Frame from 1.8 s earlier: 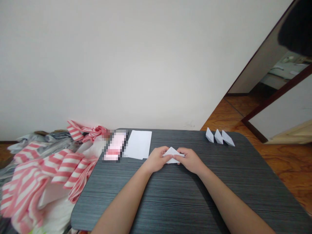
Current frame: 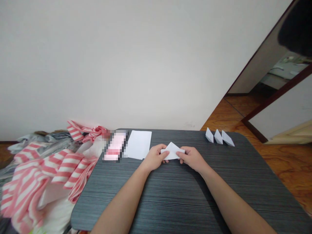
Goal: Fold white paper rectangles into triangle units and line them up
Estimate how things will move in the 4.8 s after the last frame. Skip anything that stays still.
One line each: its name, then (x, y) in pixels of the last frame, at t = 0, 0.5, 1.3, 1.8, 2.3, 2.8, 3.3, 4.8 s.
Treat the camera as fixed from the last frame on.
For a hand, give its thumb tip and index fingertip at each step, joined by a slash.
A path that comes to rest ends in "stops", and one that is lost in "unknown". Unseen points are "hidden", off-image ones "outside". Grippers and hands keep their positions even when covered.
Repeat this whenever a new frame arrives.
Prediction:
left hand: (170, 152)/(171, 153) (169, 151)/(170, 151) (168, 149)/(169, 147) (172, 153)/(171, 148) (168, 150)/(168, 145) (166, 147)/(167, 144) (168, 149)/(169, 144) (169, 151)/(169, 148)
right hand: (177, 153)/(179, 159) (180, 151)/(182, 158) (183, 148)/(182, 155) (179, 152)/(180, 160) (181, 150)/(182, 157) (184, 148)/(183, 156) (181, 154)/(177, 152) (181, 149)/(180, 148)

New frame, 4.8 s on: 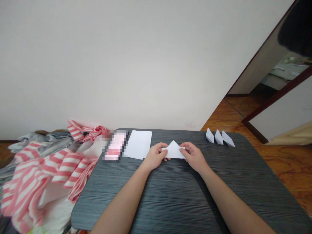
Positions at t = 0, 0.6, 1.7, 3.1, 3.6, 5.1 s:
right hand: (181, 150)/(180, 148) (179, 152)/(178, 152) (181, 156)/(175, 153) (185, 150)/(181, 151) (183, 149)/(181, 148) (180, 151)/(178, 156)

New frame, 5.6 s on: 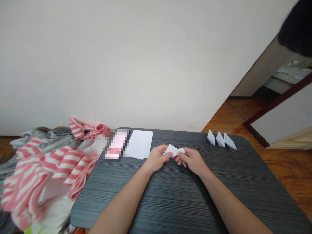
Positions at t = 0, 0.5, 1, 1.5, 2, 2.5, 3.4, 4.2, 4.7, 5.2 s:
left hand: (173, 154)/(173, 153) (173, 154)/(173, 153) (175, 157)/(175, 156) (173, 155)/(173, 152) (172, 152)/(172, 151) (171, 151)/(172, 149) (172, 152)/(173, 152) (171, 152)/(171, 149) (175, 158)/(177, 155) (175, 157)/(178, 159)
right hand: (179, 153)/(178, 157) (177, 156)/(176, 158) (177, 156)/(177, 160) (180, 154)/(180, 159) (181, 152)/(182, 157) (182, 151)/(183, 156) (183, 150)/(183, 156) (181, 154)/(180, 150) (181, 154)/(181, 158) (181, 153)/(179, 154)

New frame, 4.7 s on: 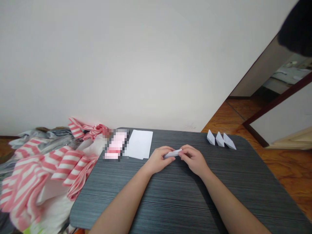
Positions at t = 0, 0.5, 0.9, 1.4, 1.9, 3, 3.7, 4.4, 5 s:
white paper being folded into a triangle: (173, 153) (173, 155) (172, 151) (173, 152) (173, 152) (173, 153) (171, 159) (168, 161) (168, 161)
left hand: (175, 158)/(177, 155) (175, 158)/(178, 159) (173, 154)/(175, 157) (172, 153)/(174, 159) (172, 153)/(171, 161) (172, 153)/(173, 154) (174, 155)/(174, 158) stops
right hand: (181, 154)/(181, 158) (180, 154)/(178, 155) (181, 153)/(178, 152) (180, 155)/(176, 155) (180, 153)/(179, 154) (180, 154)/(179, 147) (178, 157)/(176, 159) (179, 157)/(176, 158) (178, 158)/(175, 163)

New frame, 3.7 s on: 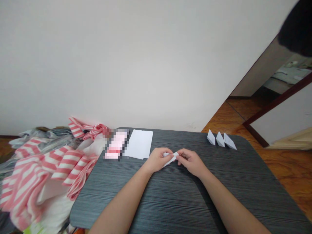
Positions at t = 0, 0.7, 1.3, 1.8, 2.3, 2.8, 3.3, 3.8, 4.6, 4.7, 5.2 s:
white paper being folded into a triangle: (171, 159) (168, 160) (168, 161) (170, 159) (170, 160) (170, 159) (170, 159) (171, 158) (171, 163) (171, 165) (171, 159)
left hand: (174, 155)/(174, 157) (172, 154)/(174, 157) (173, 155)/(173, 157) (173, 156)/(173, 158) (173, 155)/(175, 160) (173, 155)/(175, 159) (173, 155)/(175, 160) (173, 154)/(174, 157) (173, 155)/(173, 157) (173, 156)/(174, 158) (170, 149)/(170, 152)

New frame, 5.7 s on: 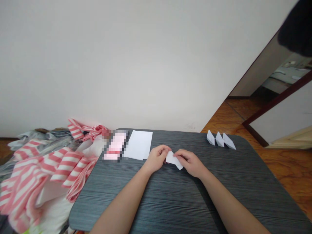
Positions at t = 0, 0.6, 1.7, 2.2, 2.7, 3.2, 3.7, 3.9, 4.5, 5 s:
white paper being folded into a triangle: (174, 159) (178, 152) (173, 152) (173, 154) (173, 154) (174, 153) (173, 151) stops
left hand: (168, 150)/(171, 152) (173, 154)/(172, 159) (172, 154)/(173, 158) (174, 158)/(176, 156) (174, 157)/(178, 158) (173, 156)/(177, 156) (173, 154)/(176, 155) stops
right hand: (178, 157)/(175, 159) (182, 152)/(181, 159) (182, 153)/(181, 151) (181, 153)/(180, 155) (180, 155)/(178, 156) (182, 152)/(183, 158) (181, 153)/(178, 154) (181, 154)/(175, 150) stops

